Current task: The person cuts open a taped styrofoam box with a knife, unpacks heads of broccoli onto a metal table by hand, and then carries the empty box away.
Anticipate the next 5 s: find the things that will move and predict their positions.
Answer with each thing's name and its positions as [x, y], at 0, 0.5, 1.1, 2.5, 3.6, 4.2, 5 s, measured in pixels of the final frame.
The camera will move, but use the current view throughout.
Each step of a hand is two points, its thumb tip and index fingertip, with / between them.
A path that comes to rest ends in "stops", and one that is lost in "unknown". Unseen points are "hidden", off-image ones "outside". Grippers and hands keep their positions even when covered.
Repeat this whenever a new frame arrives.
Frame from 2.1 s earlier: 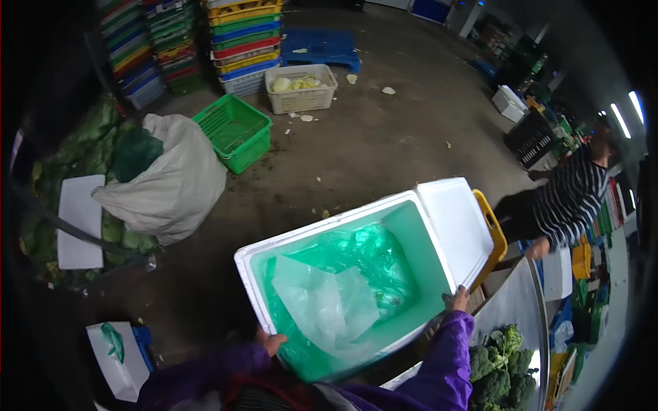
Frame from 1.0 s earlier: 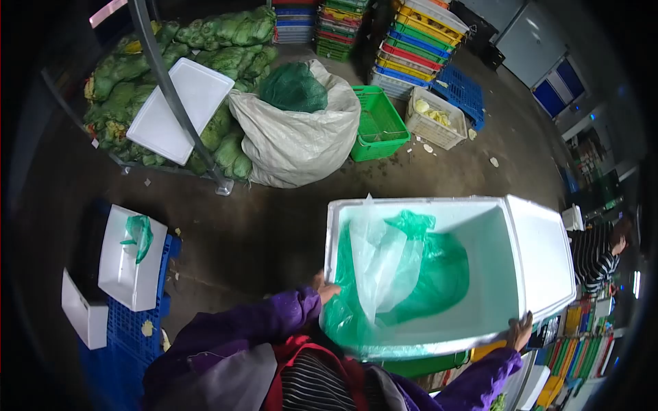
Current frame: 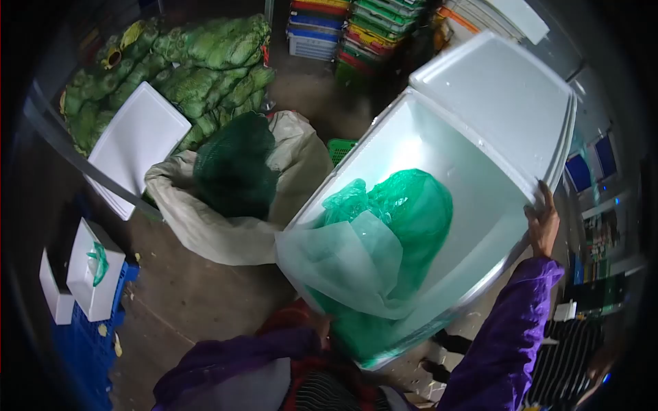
white styrofoam box with lid and green liner: [422, 211] [397, 158] [374, 184] [390, 204] stops
open white styrofoam box with green plastic: [95, 269] [95, 269] [95, 269] [95, 269] [95, 269] [82, 284] [54, 314]
left hand: [334, 315]/[327, 305] [398, 273]/[386, 265] [400, 240]/[384, 247] [249, 282]/[244, 286] [148, 333]/[155, 338] [108, 344]/[122, 342] [58, 327]/[64, 315]
right hand: [530, 210]/[543, 180] [449, 118]/[447, 100] [411, 159]/[411, 145] [237, 264]/[233, 266] [101, 290]/[95, 281] [93, 288]/[91, 287] [91, 388]/[79, 369]

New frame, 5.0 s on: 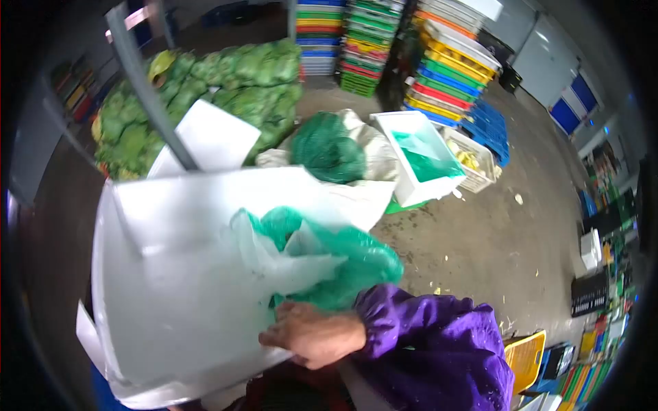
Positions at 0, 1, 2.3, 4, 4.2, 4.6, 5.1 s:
open white styrofoam box with green plastic: [216, 277] [438, 105] [466, 102] hidden hidden hidden hidden
left hand: [160, 347]/[168, 328] [447, 119]/[435, 99] [418, 157]/[409, 153] [242, 336]/[246, 338] [187, 339]/[197, 345] [126, 314]/[131, 316] [107, 263]/[111, 266]
right hand: [299, 357]/[272, 340] [430, 160]/[433, 157] [489, 136]/[489, 127] [236, 264]/[239, 264] [167, 233]/[170, 238] [135, 221]/[140, 224] [79, 203]/[82, 204]

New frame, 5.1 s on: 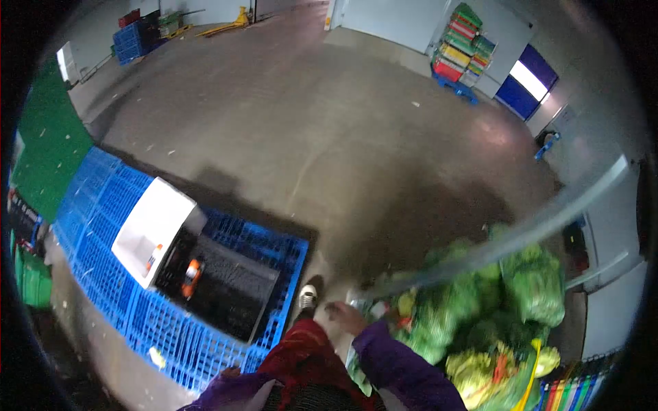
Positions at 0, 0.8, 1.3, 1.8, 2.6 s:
left hand: [242, 359]/[241, 363] [324, 139]/[321, 142] [318, 85]/[315, 88] [321, 59]/[319, 61] [334, 22]/[332, 24]
right hand: [327, 312]/[328, 307] [363, 123]/[364, 129] [358, 66]/[358, 71] [362, 53]/[362, 56] [357, 32]/[357, 34]

